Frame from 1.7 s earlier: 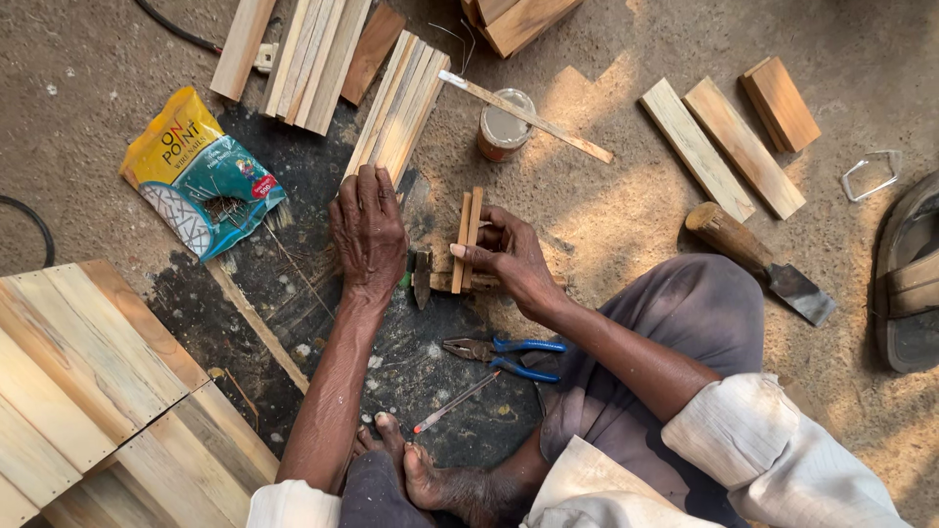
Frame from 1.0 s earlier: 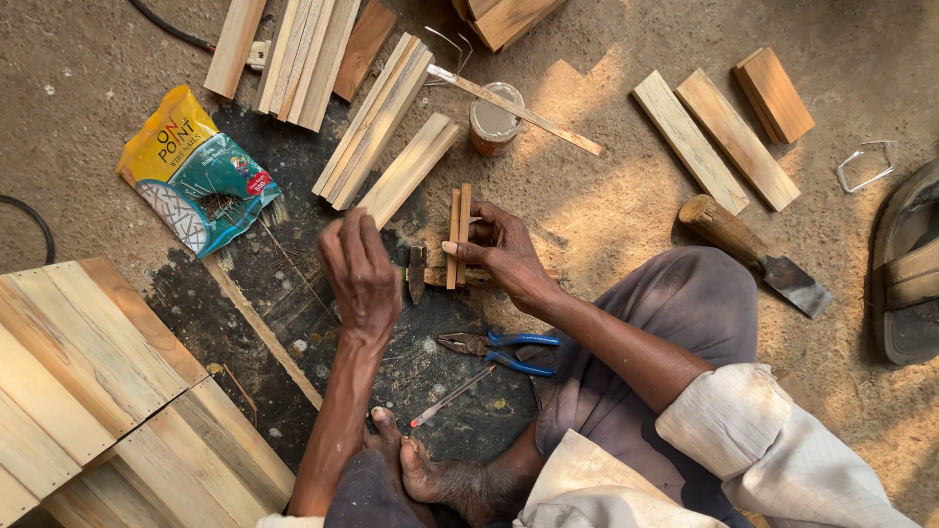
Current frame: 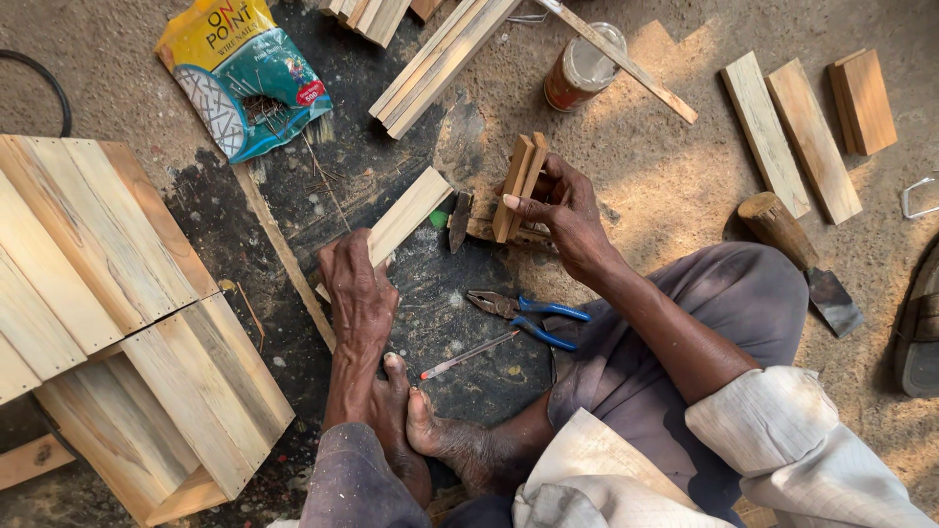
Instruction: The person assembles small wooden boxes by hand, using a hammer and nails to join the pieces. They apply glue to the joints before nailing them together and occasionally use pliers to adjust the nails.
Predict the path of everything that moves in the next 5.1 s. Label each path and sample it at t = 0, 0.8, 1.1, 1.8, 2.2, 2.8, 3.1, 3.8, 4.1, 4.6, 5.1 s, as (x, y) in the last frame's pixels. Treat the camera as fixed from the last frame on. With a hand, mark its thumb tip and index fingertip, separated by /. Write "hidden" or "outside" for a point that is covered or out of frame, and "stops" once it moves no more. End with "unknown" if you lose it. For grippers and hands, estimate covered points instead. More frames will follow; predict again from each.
long pale wooden slat: (393, 239) hidden hidden hidden hidden (454, 249) hidden hidden hidden hidden hidden
long pale wooden slat: (387, 232) (386, 232) (386, 232) (386, 232) (397, 214) (399, 212) (397, 210) (399, 210) (397, 220) (377, 215) (336, 232)
short brown wooden piece: (512, 186) (464, 224) (452, 255) (369, 244) (377, 237) (384, 231) (382, 230) (387, 227) (406, 214) (379, 210) (335, 229)
short brown wooden piece: (528, 182) (478, 224) (467, 249) (383, 234) (390, 229) (396, 224) (394, 222) (399, 220) (416, 206) (390, 202) (348, 221)
wooden-handled hammer: (511, 233) (511, 233) (511, 233) (511, 233) (511, 233) (511, 233) (511, 233) (521, 237) (508, 237) (575, 216) (584, 214)
left hand: (386, 261)/(371, 229) (437, 281)/(396, 234) (464, 289)/(440, 247) (374, 269)/(345, 223) (376, 267)/(354, 213) (387, 244)/(369, 205) (388, 256)/(366, 210) (388, 243)/(366, 194) (396, 241)/(384, 200) (369, 237)/(355, 188) (325, 252)/(310, 210)
right hand: (507, 202)/(515, 168) (469, 256)/(472, 203) (457, 290)/(452, 242) (454, 274)/(449, 230) (453, 273)/(447, 230) (450, 272)/(446, 232) (448, 273)/(448, 238) (486, 239)/(472, 199) (499, 254)/(478, 203) (579, 215)/(567, 178) (563, 219)/(561, 174)

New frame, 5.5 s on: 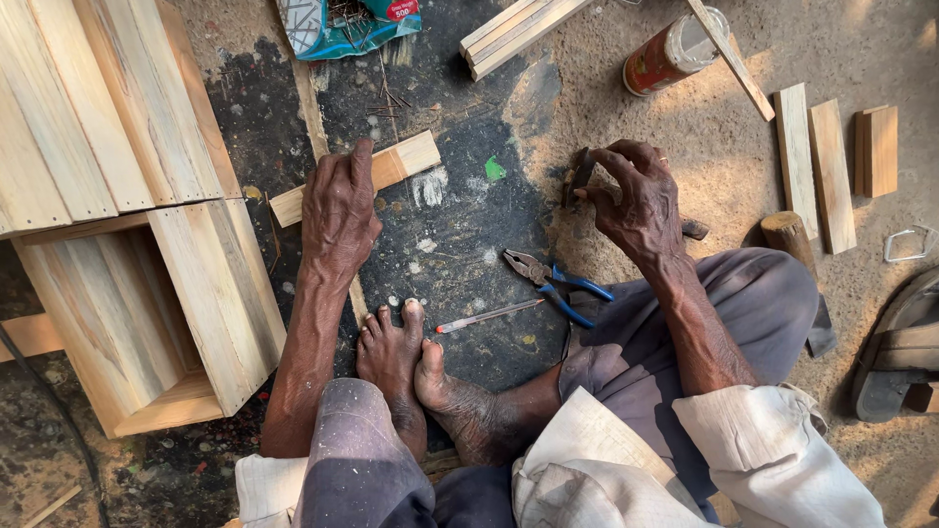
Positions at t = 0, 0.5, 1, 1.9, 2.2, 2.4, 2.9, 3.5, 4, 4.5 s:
long pale wooden slat: (376, 172) (370, 170) (456, 212) (470, 222) (471, 221) (471, 220) (465, 223) (456, 215) stops
short brown wooden piece: (380, 170) (375, 166) (434, 210) (455, 210) (457, 207) (458, 206) (450, 208) stops
short brown wooden piece: (395, 166) (390, 162) (445, 215) (461, 216) (463, 213) (463, 213) stops
clear pen with red end: (490, 314) (490, 314) (490, 314) (490, 314) (472, 315) (492, 306) (539, 241) (530, 209) (512, 208) (516, 217)
left hand: (357, 192)/(364, 141) (362, 189)/(360, 143) (436, 235)/(431, 187) (444, 250)/(425, 207) (449, 242)/(426, 196) (446, 246)/(418, 193) (445, 248)/(407, 200) (447, 238)/(423, 204) stops
right hand: (579, 193)/(594, 154) (545, 212)/(549, 178) (528, 251)/(519, 208) (500, 290)/(486, 258) (489, 325)/(475, 307) (514, 316)/(494, 297) (560, 218)/(553, 219) (513, 198)/(517, 195) (474, 206)/(475, 200) (478, 211)/(473, 202)

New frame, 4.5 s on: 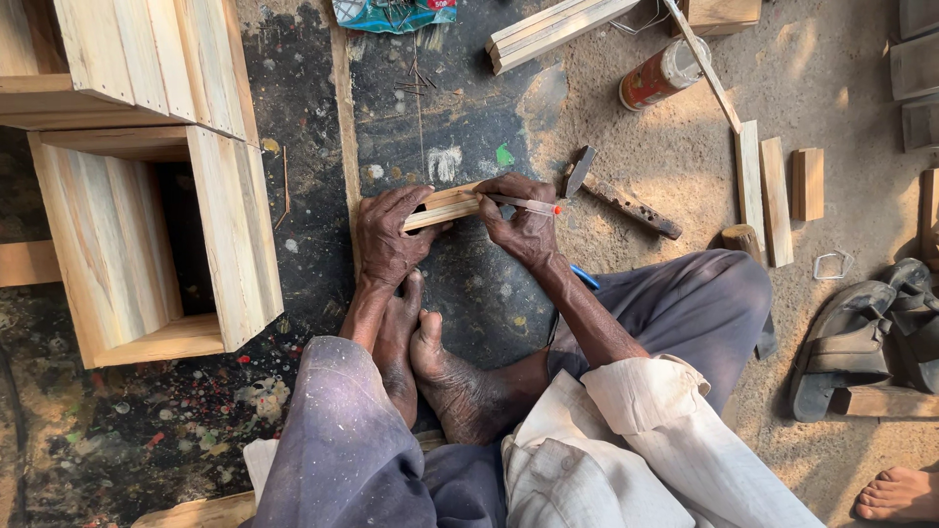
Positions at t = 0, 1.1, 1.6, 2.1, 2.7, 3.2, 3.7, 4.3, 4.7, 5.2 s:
long pale wooden slat: (456, 213) (462, 212) (465, 211) (471, 211) (421, 196) (381, 185) (380, 191) (387, 214) (389, 215) (399, 210)
long pale wooden slat: (455, 207) (461, 206) (464, 205) (469, 204) (420, 188) (382, 176) (376, 180) (389, 181) stops
short brown wooden piece: (450, 192) (459, 189) (461, 189) (461, 189) (412, 172) (383, 152) (394, 140) stops
short brown wooden piece: (456, 198) (464, 196) (466, 196) (467, 196) (418, 178) (390, 159) (396, 151) stops
clear pen with red end: (519, 202) (527, 209) (530, 213) (529, 220) (561, 271) (486, 273) (485, 285) stops
left hand: (447, 227)/(430, 190) (445, 227)/(430, 189) (444, 227)/(429, 191) (446, 228)/(430, 191) (400, 211)/(378, 175) (350, 200)/(345, 182) (341, 203)/(351, 201) (367, 232)/(372, 224) (371, 230)/(380, 220) (388, 224)/(395, 216)
right hand: (481, 198)/(476, 190) (490, 207)/(484, 198) (497, 210)/(490, 202) (498, 216)/(491, 207) (518, 274)/(521, 270) (484, 303)/(503, 304) (493, 290)/(503, 271) (521, 239)/(523, 221) (474, 215)/(460, 180) (596, 225)/(598, 190)

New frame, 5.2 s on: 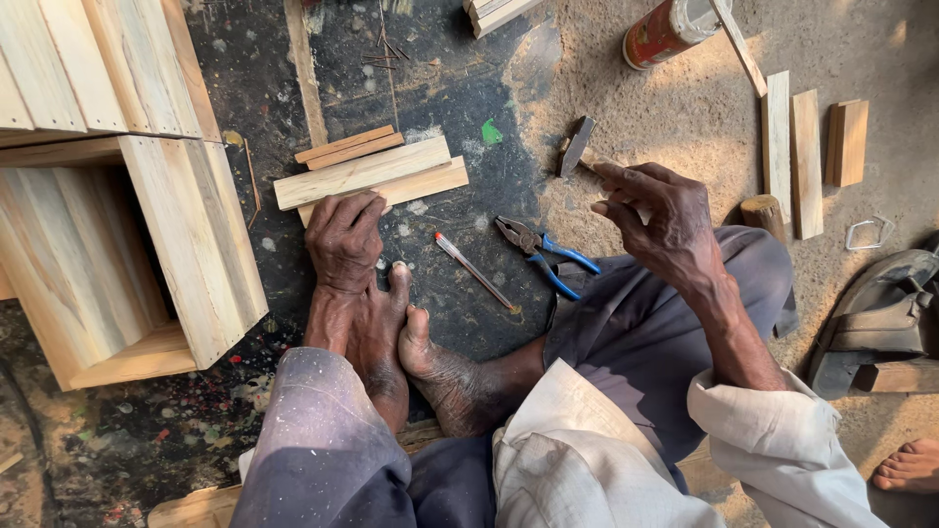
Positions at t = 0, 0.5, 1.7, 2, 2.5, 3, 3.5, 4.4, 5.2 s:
long pale wooden slat: (387, 192) (421, 174) (389, 186) (396, 182) (416, 172) (416, 172) (399, 180) stops
long pale wooden slat: (362, 173) (362, 173) (362, 173) (362, 173) (362, 173) (375, 133) (379, 121) stops
wooden-handled hammer: (619, 175) (617, 177) (607, 176) (594, 200) (584, 207) (584, 204) (581, 194) (551, 198) (545, 194)
left hand: (376, 208)/(382, 199) (394, 167)/(403, 157) (465, 160)/(474, 145) (470, 162)/(477, 152) (391, 114)/(391, 112) (382, 141)/(381, 134) (476, 147)/(476, 143) (472, 157)/(471, 134) (471, 162)/(468, 133)
right hand: (597, 204)/(598, 164) (587, 172)/(595, 142) (587, 199)/(594, 154) (585, 208)/(597, 177) (557, 206)/(582, 180) (550, 200)/(579, 174) (557, 199)/(577, 160) (532, 205)/(548, 162) (529, 201)/(532, 167)

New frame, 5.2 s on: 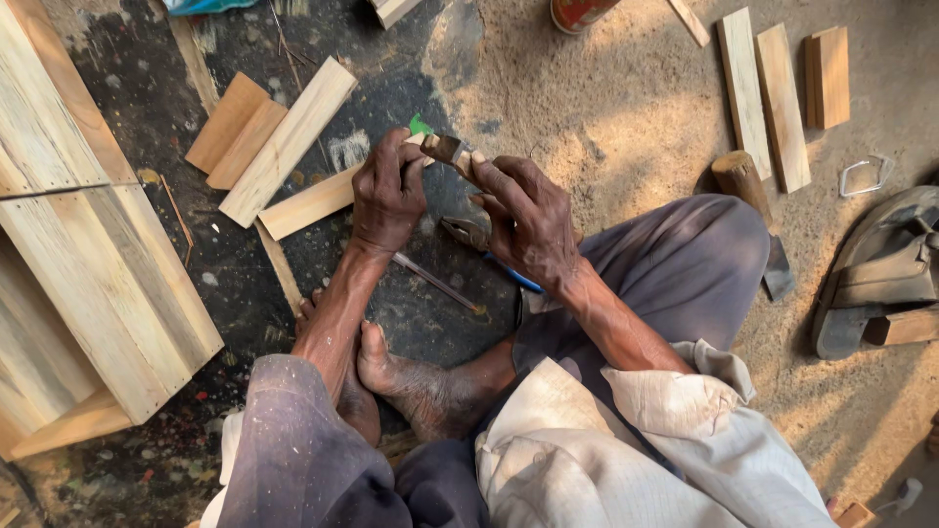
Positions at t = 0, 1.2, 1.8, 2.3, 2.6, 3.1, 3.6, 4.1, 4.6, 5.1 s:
long pale wooden slat: (340, 189) (340, 190) (361, 173) (371, 164) stops
wooden-handled hammer: (491, 185) (488, 189) (514, 172) (485, 205) (478, 214) (475, 212) (457, 230) (461, 223) (459, 223) (384, 219)
left hand: (420, 158)/(407, 130) (424, 160)/(406, 122) (438, 144)/(435, 117) (270, 54)/(271, 50) (289, 52)/(282, 53) (259, 124)/(268, 116) (293, 203)/(289, 190) (302, 195)/(298, 192) (302, 197)/(301, 193) (312, 198)/(292, 188)
right hand: (478, 194)/(470, 160) (477, 200)/(461, 159) (496, 173)/(504, 139) (475, 209)/(468, 172) (475, 221)/(460, 184) (476, 219)/(456, 181) (457, 235)/(437, 203) (449, 233)/(444, 200) (448, 232)/(442, 202) (382, 229)/(356, 196)

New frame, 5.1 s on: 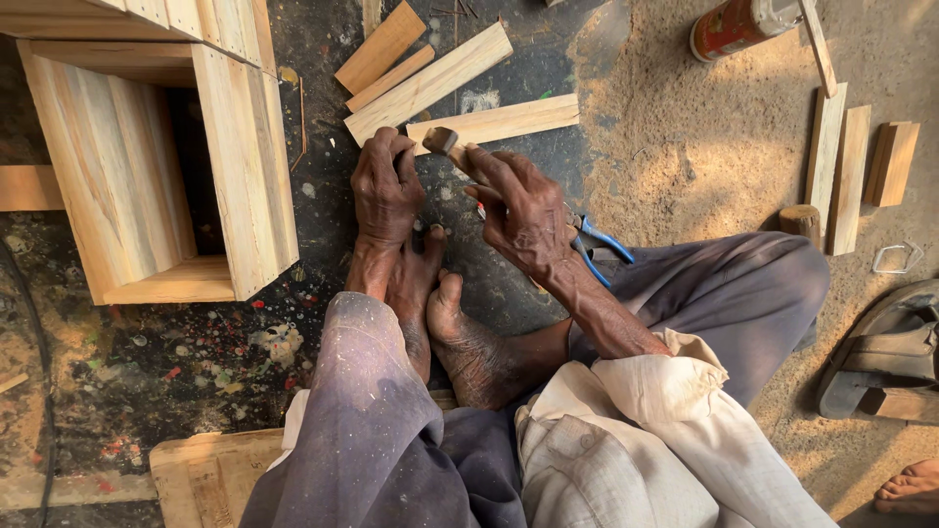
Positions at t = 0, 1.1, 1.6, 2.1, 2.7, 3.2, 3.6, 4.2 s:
short brown wooden piece: (390, 78) (390, 78) (390, 78) (390, 78) (390, 78) (359, 74) (503, 154) (501, 176)
wooden-handled hammer: (489, 179) (483, 170) (472, 169) (470, 177) (611, 221) (617, 233) stops
thin wooden glue stick: (816, 37) (816, 37) (816, 37) (816, 37) (816, 37) (816, 37) (811, 6) outside
left hand: (408, 146)/(398, 130) (418, 144)/(401, 124) (414, 143)/(405, 129) (412, 138)/(404, 128) (386, 128)/(384, 108) (349, 101)/(340, 97) (481, 160)/(497, 140) (502, 184)/(500, 151)
right hand: (479, 189)/(475, 148) (476, 180)/(472, 139) (464, 181)/(456, 144) (463, 186)/(451, 147) (586, 226)/(596, 177) (723, 157)/(765, 128) (745, 61)/(765, 35) (893, 78)/(888, 62)

